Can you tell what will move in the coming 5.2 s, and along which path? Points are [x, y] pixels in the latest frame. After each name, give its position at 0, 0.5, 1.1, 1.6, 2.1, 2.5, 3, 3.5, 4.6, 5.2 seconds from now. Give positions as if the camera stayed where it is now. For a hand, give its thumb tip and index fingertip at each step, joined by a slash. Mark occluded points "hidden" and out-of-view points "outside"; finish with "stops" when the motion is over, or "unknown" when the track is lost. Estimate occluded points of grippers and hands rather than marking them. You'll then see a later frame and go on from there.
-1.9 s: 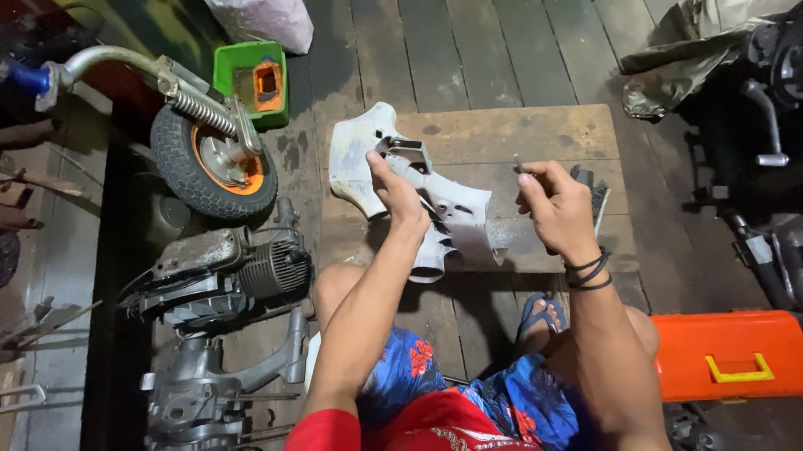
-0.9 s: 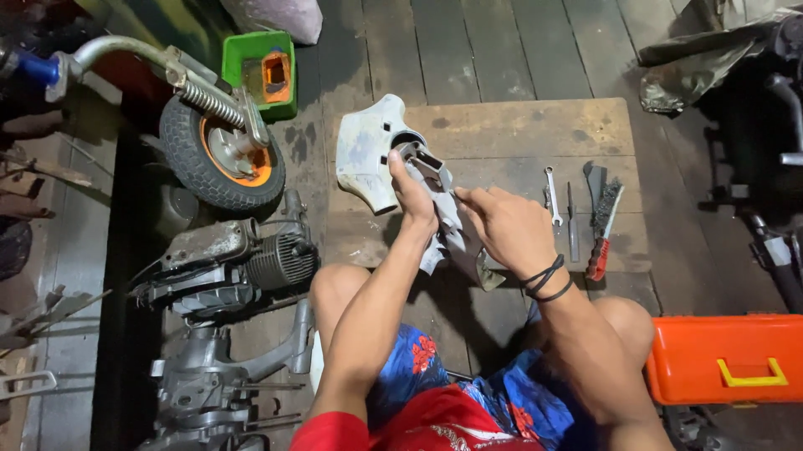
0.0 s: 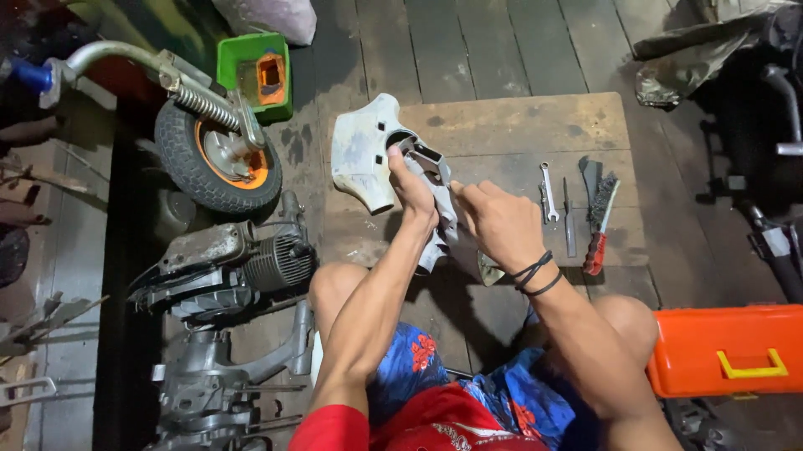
left hand: [394, 144]/[401, 143] [393, 140]/[406, 137] [406, 143]/[419, 140] [402, 143]/[422, 142] [399, 145]/[419, 143] [395, 141]/[410, 138] [400, 142]/[414, 138] [408, 151]/[424, 146] stops

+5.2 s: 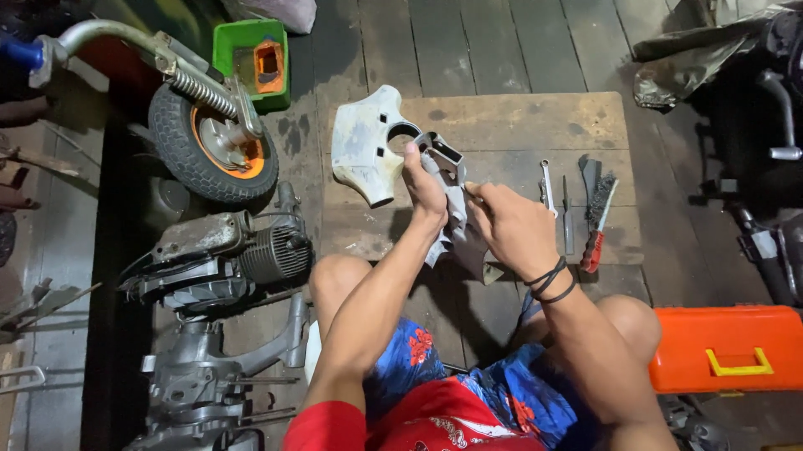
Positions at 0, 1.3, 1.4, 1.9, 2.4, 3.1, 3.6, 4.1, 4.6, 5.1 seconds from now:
dark-handled metal file: hidden [469, 189] [469, 189] [488, 218] [487, 220] [499, 237] [501, 241] [503, 241] [536, 216] [536, 213]
left hand: [412, 145]/[427, 139] [416, 148]/[434, 141] [415, 149]/[431, 143] [414, 147]/[432, 141] [407, 148]/[421, 140] [407, 145]/[424, 138] [404, 146]/[419, 136] [412, 144]/[429, 144] [430, 142]/[437, 139] [447, 137]/[437, 132]
right hand: [473, 205]/[475, 198] [471, 194]/[478, 194] [473, 198]/[476, 190] [474, 202]/[470, 190] [468, 197]/[468, 193] [470, 202]/[467, 193] [468, 199]/[465, 193] [470, 197]/[468, 189] [521, 168]/[523, 163] [525, 168]/[524, 165]

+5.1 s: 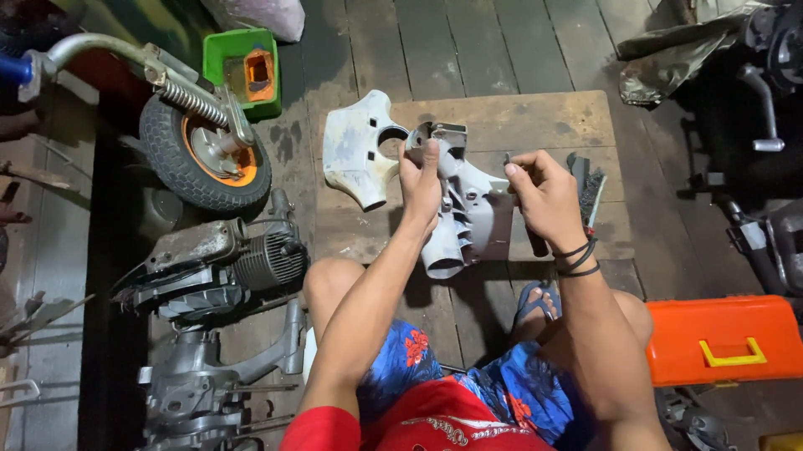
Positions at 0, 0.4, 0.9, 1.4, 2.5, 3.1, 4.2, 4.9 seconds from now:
dark-handled metal file: [526, 213] [527, 213] [528, 234] [522, 243] [472, 224] [463, 231] [469, 228] [565, 207]
left hand: [435, 140]/[426, 135] [443, 140]/[422, 131] [440, 141]/[414, 135] [442, 141]/[416, 135] [422, 135]/[392, 138] [419, 135]/[390, 140] [416, 131]/[388, 139] [422, 132]/[386, 134]
right hand: [513, 168]/[512, 165] [511, 169]/[510, 166] [505, 174]/[500, 161] [492, 197]/[482, 197] [480, 232]/[471, 221] [475, 235]/[461, 222] [479, 224]/[474, 219] [552, 166]/[560, 189]

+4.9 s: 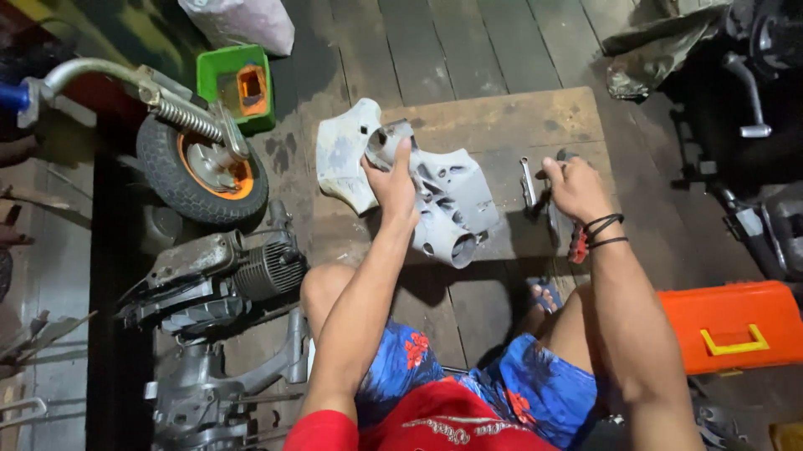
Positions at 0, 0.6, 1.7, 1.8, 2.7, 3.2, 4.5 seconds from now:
grey scooter handlebar housing: [437, 193] [438, 197] [453, 187] [454, 188] [455, 185] [456, 189] [454, 195]
dark-handled metal file: [556, 200] [571, 174] [571, 174] [571, 174] [571, 174] [550, 147] [490, 181]
left hand: [410, 135]/[377, 139] [416, 144]/[389, 137] [452, 176]/[428, 168] [452, 178]/[428, 168] [450, 177]/[418, 173] [450, 188]/[420, 173] [459, 193]/[434, 176]
right hand: [542, 161]/[552, 184] [493, 187]/[502, 177] [501, 199]/[505, 198] [497, 183]/[500, 184] [514, 163]/[521, 164] [555, 143]/[545, 125] [489, 184]/[491, 177]

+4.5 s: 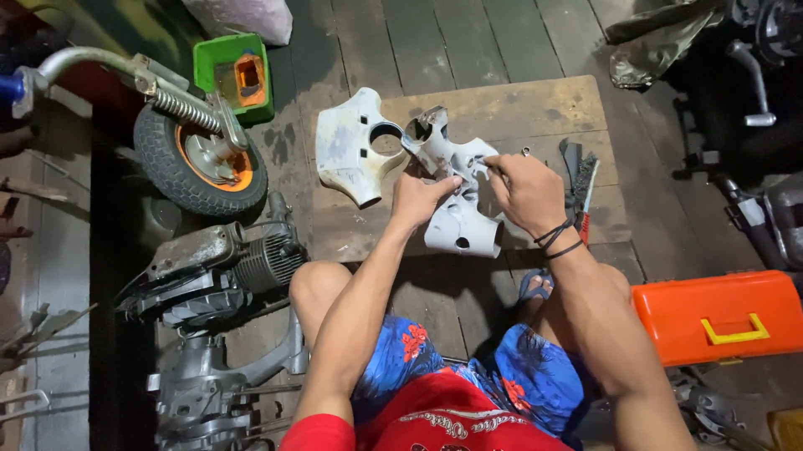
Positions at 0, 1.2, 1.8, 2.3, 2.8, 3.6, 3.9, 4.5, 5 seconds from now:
dark-handled metal file: [492, 172] [467, 184] stops
left hand: [460, 184]/[435, 167] [458, 187]/[438, 179] [456, 189]/[438, 184] stops
right hand: [491, 174]/[493, 167] [468, 189]/[469, 182] stops

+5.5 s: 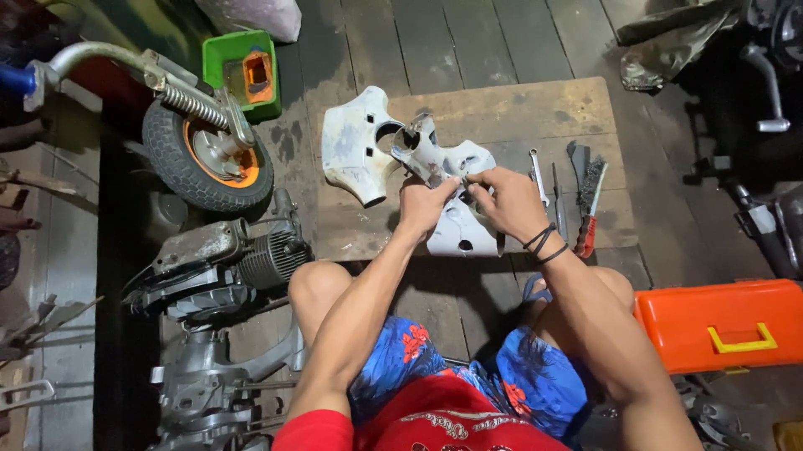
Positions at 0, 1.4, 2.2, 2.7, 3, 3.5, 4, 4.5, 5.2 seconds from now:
grey scooter handlebar housing: [452, 183] [451, 183] [451, 184] [451, 183] [451, 184] [453, 183] [453, 184] [443, 189] [462, 197]
left hand: [458, 188]/[443, 188] [455, 184]/[439, 184] [454, 187]/[438, 186] [454, 187]/[439, 186] [454, 189]/[438, 187] [455, 187]/[440, 188] [461, 187]/[442, 189] [438, 178]/[425, 185] [467, 189]/[442, 186]
right hand: [476, 190]/[473, 184] [474, 192]/[471, 184] [473, 187]/[471, 181] [471, 187]/[469, 181] [472, 185]/[470, 180] [473, 183]/[469, 176] [469, 166]/[470, 156] [512, 163]/[504, 145] [502, 175]/[498, 159]

